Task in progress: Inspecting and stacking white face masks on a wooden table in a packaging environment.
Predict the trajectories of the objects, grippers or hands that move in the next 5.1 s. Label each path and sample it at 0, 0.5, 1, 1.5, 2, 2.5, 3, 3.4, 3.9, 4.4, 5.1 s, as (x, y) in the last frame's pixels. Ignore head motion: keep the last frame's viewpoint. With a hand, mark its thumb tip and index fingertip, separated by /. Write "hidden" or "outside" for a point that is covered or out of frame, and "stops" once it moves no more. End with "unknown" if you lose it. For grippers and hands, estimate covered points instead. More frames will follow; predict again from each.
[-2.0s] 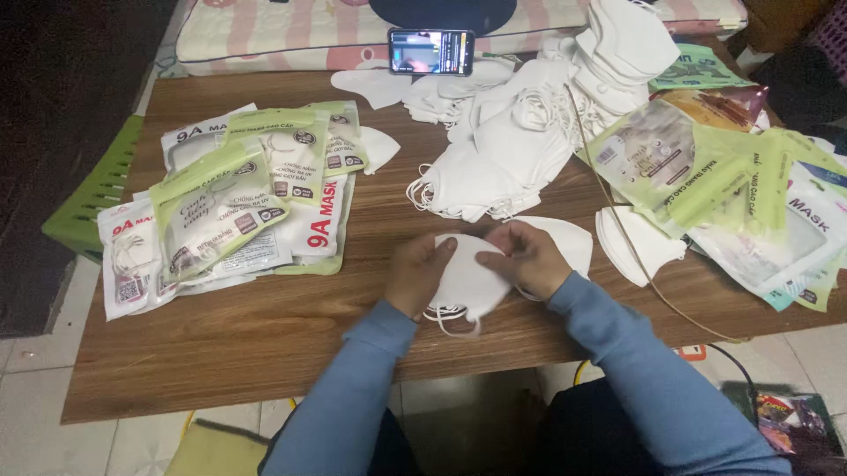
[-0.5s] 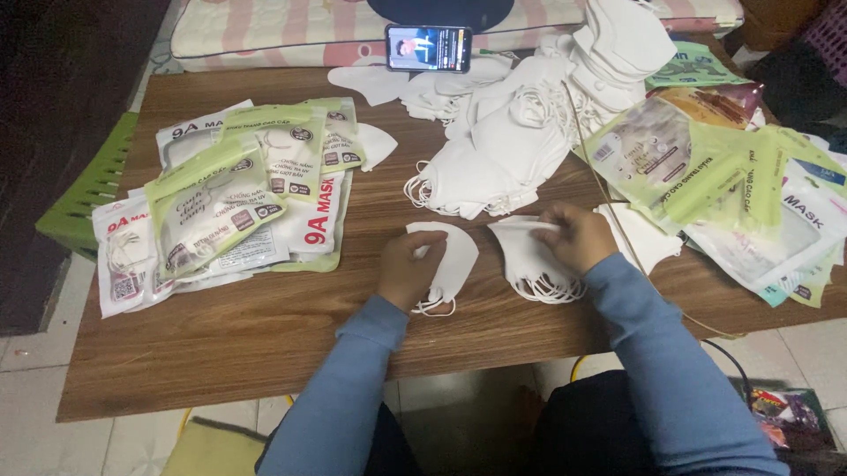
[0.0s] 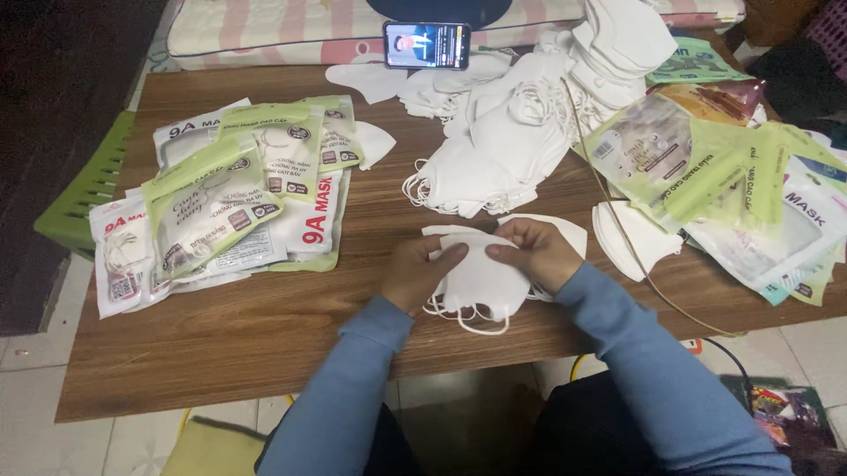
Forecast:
stack of white face masks: (457, 268) (452, 263) (452, 265) (448, 263) (440, 261) (443, 265) (455, 266) (448, 263) (445, 263) (447, 269) (457, 270)
white face mask: hidden (529, 247) (532, 250) (528, 255) (517, 252) (480, 266) (468, 265) hidden hidden hidden hidden
white face mask: hidden hidden hidden hidden hidden hidden hidden (530, 247) (532, 250) (487, 269) (466, 270)
left hand: (468, 250)/(466, 242) (442, 233)/(440, 234) (441, 234)/(442, 238) (436, 230)/(435, 233) (428, 230)/(430, 235) (446, 232)/(449, 236) (446, 235)/(449, 240) (434, 236)/(438, 239) (434, 235)/(440, 239) (451, 239)/(456, 245) (447, 238)/(449, 243)
right hand: (487, 251)/(491, 244) (527, 247)/(533, 207) (525, 257)/(545, 222) (531, 251)/(542, 225) (534, 231)/(537, 224) (500, 238)/(503, 230) (493, 245)/(495, 235) (529, 261)/(547, 216) (542, 230)/(542, 221) (497, 243)/(501, 236) (496, 245)/(497, 228)

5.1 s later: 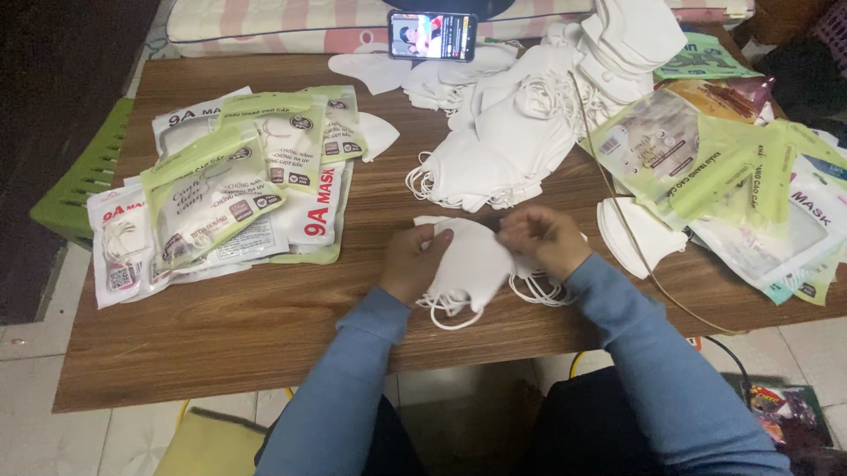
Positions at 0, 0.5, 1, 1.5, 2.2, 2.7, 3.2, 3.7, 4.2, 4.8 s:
white face mask: hidden (531, 244) (534, 246) (490, 272) hidden hidden hidden hidden hidden hidden
white face mask: hidden hidden hidden hidden (531, 246) (532, 245) (530, 240) (487, 268) (478, 269) hidden
right hand: (500, 239)/(502, 223) (528, 253)/(541, 207) (537, 237)/(543, 225) (491, 253)/(499, 243) (534, 236)/(530, 219) (541, 246)/(548, 223) (541, 228)/(549, 218) (488, 251)/(494, 241) (483, 254)/(486, 239) (535, 249)/(547, 228)

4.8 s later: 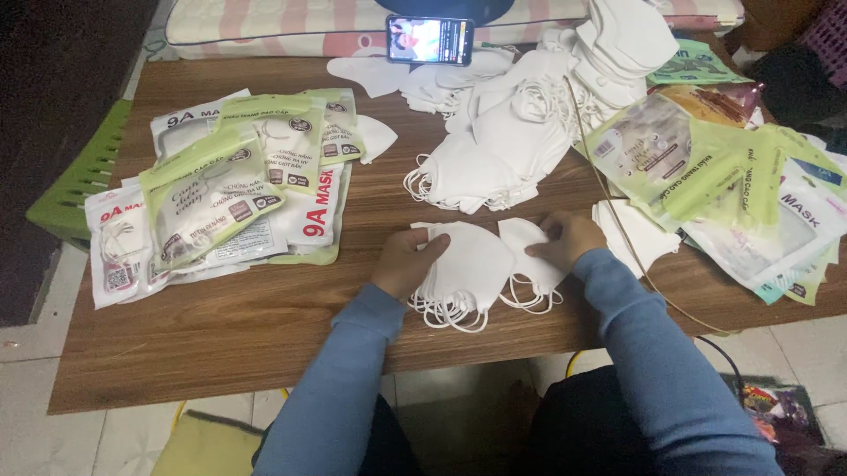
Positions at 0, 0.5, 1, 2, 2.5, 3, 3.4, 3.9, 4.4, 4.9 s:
stack of white face masks: (462, 267) (453, 263) (454, 270) (458, 267) (454, 266) (450, 266) (462, 268) (465, 257) (408, 203) (461, 183)
white face mask: (531, 251) (535, 234) (487, 268) hidden hidden hidden hidden hidden hidden hidden
white face mask: hidden hidden hidden (531, 252) (531, 228) (491, 260) (480, 266) hidden hidden hidden
left hand: (451, 236)/(450, 239) (447, 232)/(437, 232) (459, 239)/(458, 240) (447, 234)/(443, 237) (435, 230)/(427, 223) (450, 230)/(449, 223) (458, 237)/(457, 229) (456, 230)/(441, 185) (386, 187)/(381, 177) (458, 169)/(457, 162)
right hand: (532, 251)/(543, 230) (546, 219)/(561, 204) (492, 255)/(496, 244) (531, 249)/(543, 221) (548, 227)/(550, 216) (496, 248)/(504, 238) (483, 255)/(489, 244) (470, 260)/(476, 241) (450, 236)/(449, 230) (486, 268)/(485, 260)

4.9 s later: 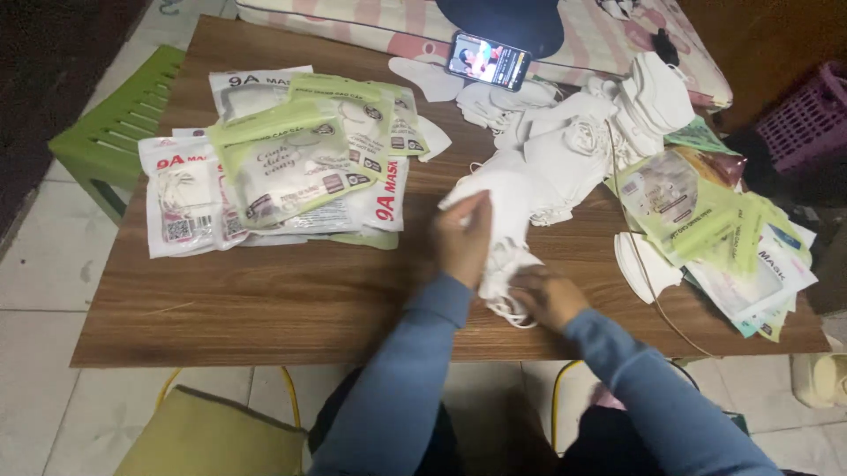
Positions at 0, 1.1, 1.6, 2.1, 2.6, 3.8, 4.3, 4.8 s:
stack of white face masks: (492, 214) (441, 270) (406, 255) (438, 291) (467, 287) (463, 288) (466, 290) (458, 289)
white face mask: hidden (504, 273) (490, 272) (487, 286) (472, 292) hidden hidden hidden
white face mask: hidden hidden hidden hidden (525, 257) (481, 291) (476, 295) hidden
white face mask: hidden hidden hidden hidden hidden (547, 252) (547, 252) (522, 273)
left hand: (491, 201)/(489, 193) (437, 259)/(438, 255) (398, 240)/(398, 235) (440, 276)/(438, 270) (448, 265)/(449, 267) (447, 258)/(453, 262) (452, 269)/(455, 268) (432, 264)/(433, 263)
right hand: (507, 293)/(506, 284) (514, 284)/(521, 248) (506, 263)/(509, 243) (491, 284)/(496, 270) (522, 256)/(526, 239) (492, 275)/(495, 267) (487, 281)/(489, 269) (526, 271)/(536, 258)

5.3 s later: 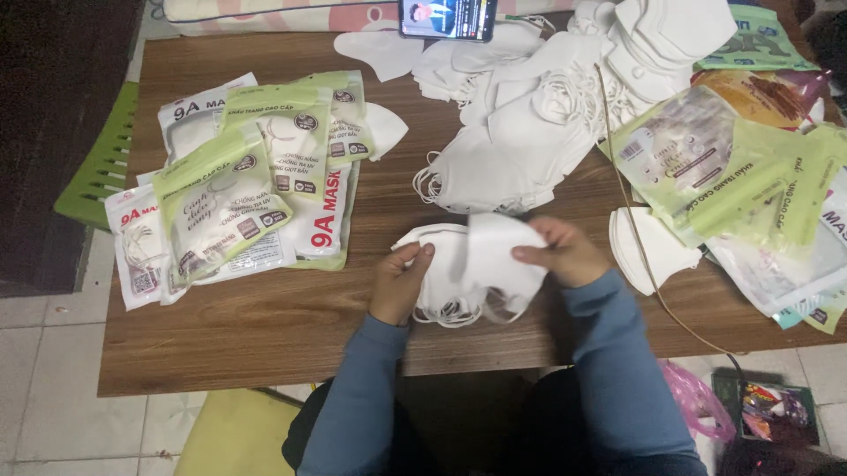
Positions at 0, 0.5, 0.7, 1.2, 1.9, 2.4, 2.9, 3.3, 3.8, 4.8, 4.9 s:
stack of white face masks: (443, 270) (459, 273) (454, 266) (411, 240) (409, 248) (422, 249) (421, 250) (418, 248) (418, 249) (450, 291) (451, 291)
white face mask: (504, 258) (469, 275) (459, 270) hidden hidden hidden hidden hidden hidden hidden hidden
small bunch of white face masks: hidden (480, 173) (480, 173) (475, 172) (538, 253) (542, 250) (538, 258) stops
white face mask: hidden hidden hidden hidden hidden (492, 168) (488, 171) (477, 172) (528, 241) (473, 296) (474, 296)
left hand: (425, 248)/(428, 246) (444, 252)/(444, 249) (428, 245)/(430, 242) (386, 233)/(390, 230) (379, 230)/(381, 226) (394, 229)/(395, 227) (398, 228)/(400, 226) (396, 228)/(399, 223) (399, 230)/(402, 227) (452, 256)/(458, 258) (452, 257)/(460, 259)
right hand: (508, 253)/(516, 237) (474, 266)/(481, 256) (475, 250)/(483, 231) (478, 195)/(511, 160) (597, 213)/(587, 196) (563, 232)/(565, 198) (526, 184)/(524, 154) (512, 181)/(503, 159) (558, 202)/(559, 185) (454, 267)/(468, 254) (452, 265)/(468, 254)

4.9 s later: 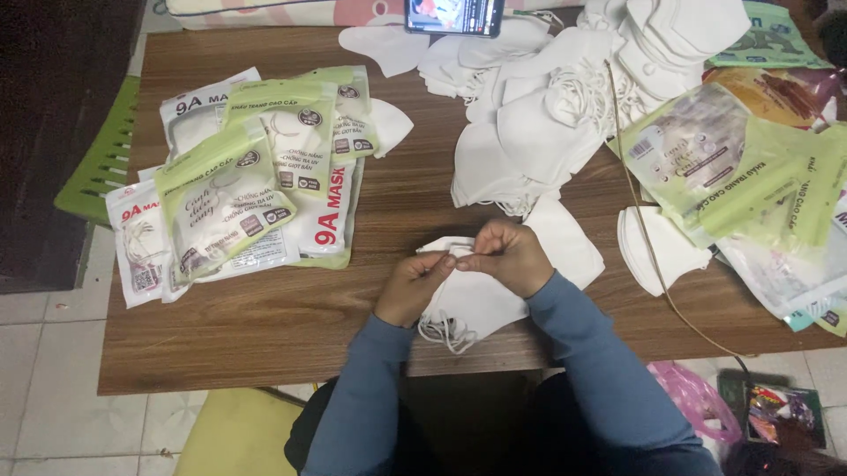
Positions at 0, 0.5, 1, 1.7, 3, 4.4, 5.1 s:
stack of white face masks: (457, 291) (466, 278) (465, 274) (463, 273) (462, 281) (458, 263) (453, 271)
white face mask: (479, 296) (472, 279) hidden hidden hidden hidden hidden
white face mask: hidden hidden (539, 244) (544, 244) (497, 277) (464, 258) hidden
white face mask: hidden hidden hidden hidden hidden (549, 248) (522, 279)
left hand: (458, 257)/(466, 259) (446, 255)/(449, 249) (440, 250)/(442, 244) (443, 247)/(442, 241) (457, 252)/(468, 247) (436, 249)/(446, 233) (455, 250)/(456, 238)
right hand: (458, 265)/(474, 253) (497, 231)/(507, 222) (553, 229)/(560, 209) (551, 214)/(557, 204) (496, 246)/(497, 229) (558, 241)/(562, 220) (516, 254)/(518, 236)

